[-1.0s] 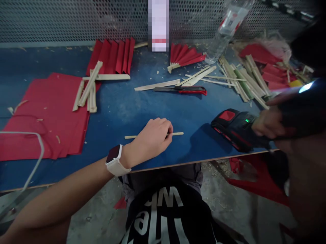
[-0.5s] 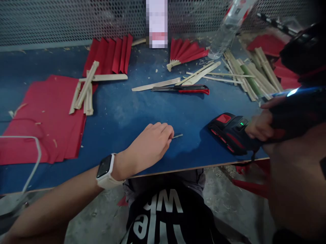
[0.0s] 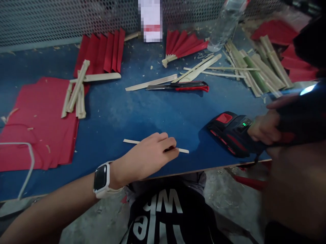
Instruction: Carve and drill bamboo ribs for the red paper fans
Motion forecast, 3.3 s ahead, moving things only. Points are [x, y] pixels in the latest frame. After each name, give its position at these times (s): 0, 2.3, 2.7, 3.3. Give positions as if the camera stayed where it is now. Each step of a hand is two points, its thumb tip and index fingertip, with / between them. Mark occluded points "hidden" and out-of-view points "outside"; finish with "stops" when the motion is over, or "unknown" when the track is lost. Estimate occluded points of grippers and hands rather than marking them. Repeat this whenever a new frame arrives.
thin bamboo strip: [156, 146] [158, 118] [145, 112] [144, 109]
black and red cordless drill: [299, 117] outside outside outside
left hand: [173, 153]/[176, 155] [150, 120]/[147, 115] [137, 97]/[151, 89] [144, 97]/[150, 87]

